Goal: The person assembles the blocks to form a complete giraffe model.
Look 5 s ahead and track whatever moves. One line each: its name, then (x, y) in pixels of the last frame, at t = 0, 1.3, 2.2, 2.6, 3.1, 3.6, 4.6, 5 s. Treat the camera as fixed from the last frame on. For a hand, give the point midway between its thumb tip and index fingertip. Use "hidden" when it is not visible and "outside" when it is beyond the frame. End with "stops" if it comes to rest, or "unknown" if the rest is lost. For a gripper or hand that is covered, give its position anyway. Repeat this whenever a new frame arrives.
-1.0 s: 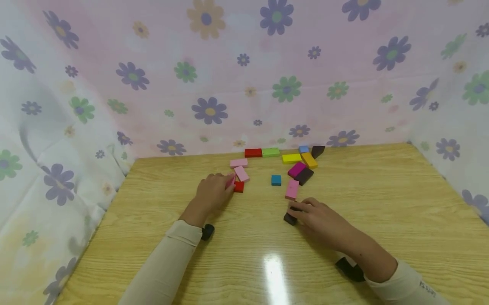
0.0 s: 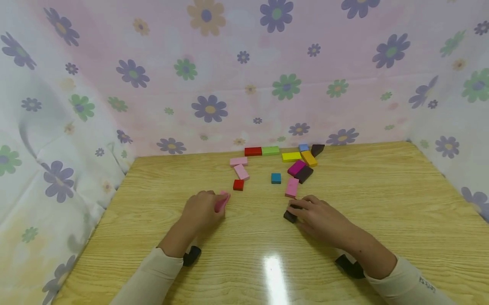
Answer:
pink rectangular block: (222, 201) (243, 225) stops
black rectangular block: (292, 213) (293, 218) (257, 211) (250, 212) (245, 214) stops
left hand: (228, 206) (249, 231) stops
right hand: (298, 218) (302, 219) (261, 214) (252, 214) (251, 213) (250, 212) (273, 195) (289, 189)

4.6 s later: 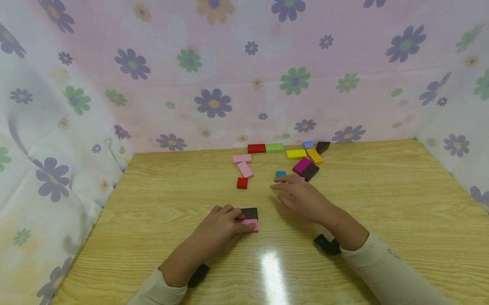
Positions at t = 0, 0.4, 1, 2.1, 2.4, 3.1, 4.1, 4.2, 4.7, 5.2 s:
pink rectangular block: (297, 188) (297, 188) (295, 189) (293, 195) (289, 196) (280, 204) (268, 212) stops
right hand: (279, 194) (296, 188) (301, 191) (299, 196) (298, 198) (286, 208) (274, 214) stops

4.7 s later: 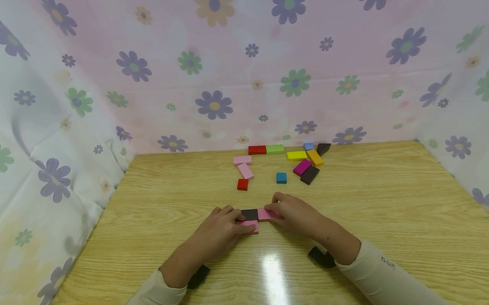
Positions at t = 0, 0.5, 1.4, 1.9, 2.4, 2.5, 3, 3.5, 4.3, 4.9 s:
black rectangular block: (309, 175) (309, 175) (309, 175) (308, 176) (307, 177) (306, 178) (308, 181) (308, 184) (285, 207) (270, 227)
right hand: (272, 216) (272, 217) (272, 214) (295, 184) (309, 178) (309, 179) (316, 182) (314, 185) (288, 211) (277, 231)

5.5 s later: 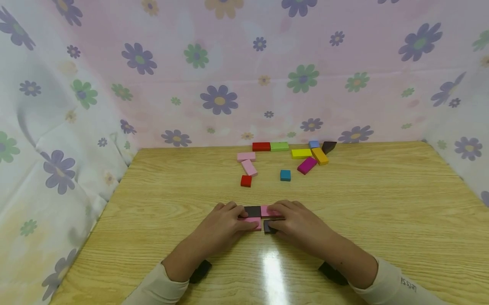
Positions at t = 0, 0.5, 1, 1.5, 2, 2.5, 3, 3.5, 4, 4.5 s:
magenta rectangular block: (307, 165) (307, 165) (307, 165) (307, 165) (304, 166) (304, 167) (305, 175) (306, 183) (286, 211) (266, 249)
right hand: (276, 231) (276, 229) (276, 221) (300, 187) (306, 175) (307, 176) (309, 179) (308, 186) (288, 219) (268, 257)

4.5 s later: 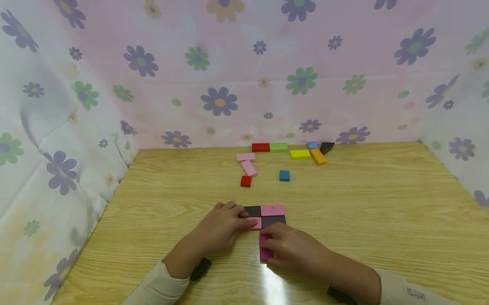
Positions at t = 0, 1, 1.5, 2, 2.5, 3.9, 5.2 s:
magenta rectangular block: (266, 247) (247, 244) stops
orange rectangular block: (318, 156) (318, 156) (318, 156) (318, 156) (318, 156) (316, 158) (315, 187)
right hand: (268, 256) (256, 254) (252, 259) (256, 258) (294, 198) (322, 162) (319, 194)

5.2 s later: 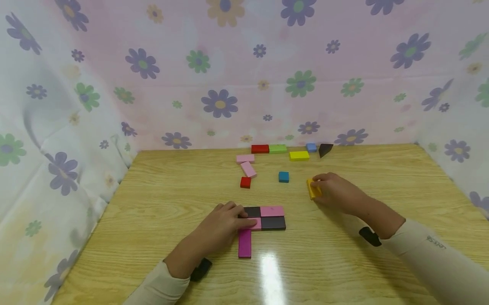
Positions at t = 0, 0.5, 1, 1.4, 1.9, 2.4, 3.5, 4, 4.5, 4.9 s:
orange rectangular block: (313, 188) (305, 207) (287, 241) (285, 246) stops
teal blue square block: (283, 176) (283, 176) (283, 176) (283, 176) (283, 176) (283, 176) (283, 178) (284, 179) (286, 183) (285, 193)
right hand: (318, 195) (308, 211) (291, 250) (289, 257) (287, 251) (286, 247) (288, 180) (290, 182) (292, 185) (292, 197)

